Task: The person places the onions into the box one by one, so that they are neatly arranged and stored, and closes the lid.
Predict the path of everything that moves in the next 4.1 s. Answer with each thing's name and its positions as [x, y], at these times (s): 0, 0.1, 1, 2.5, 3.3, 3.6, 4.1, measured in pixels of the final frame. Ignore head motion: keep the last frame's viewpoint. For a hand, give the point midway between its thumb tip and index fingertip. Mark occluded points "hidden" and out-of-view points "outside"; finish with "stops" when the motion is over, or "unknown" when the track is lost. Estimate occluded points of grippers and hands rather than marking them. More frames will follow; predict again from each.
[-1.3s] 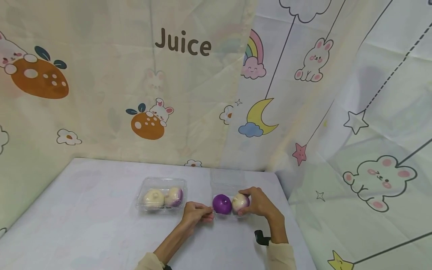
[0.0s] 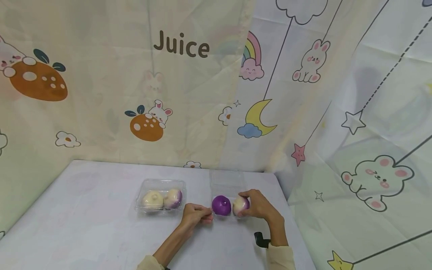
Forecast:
right hand: [240, 207] [241, 207] [244, 202] [254, 182] [250, 184] [249, 184] [251, 180]

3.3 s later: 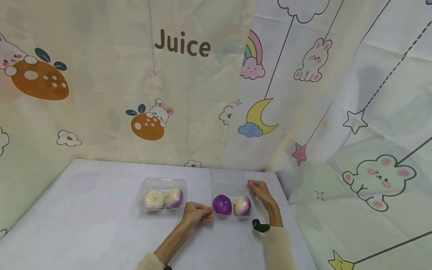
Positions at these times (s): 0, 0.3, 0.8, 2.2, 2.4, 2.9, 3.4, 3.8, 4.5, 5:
right hand: [251, 183] [250, 183] [251, 179] [257, 176] [257, 176] [257, 178] [257, 180] [257, 183] [257, 188] [254, 191]

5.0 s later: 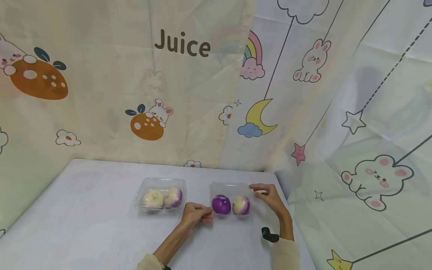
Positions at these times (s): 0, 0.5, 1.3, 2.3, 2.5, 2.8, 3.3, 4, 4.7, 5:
right hand: [254, 191] [252, 193] [252, 194] [251, 196] [251, 196] [251, 196] [251, 197] [251, 197] [253, 207] [252, 216]

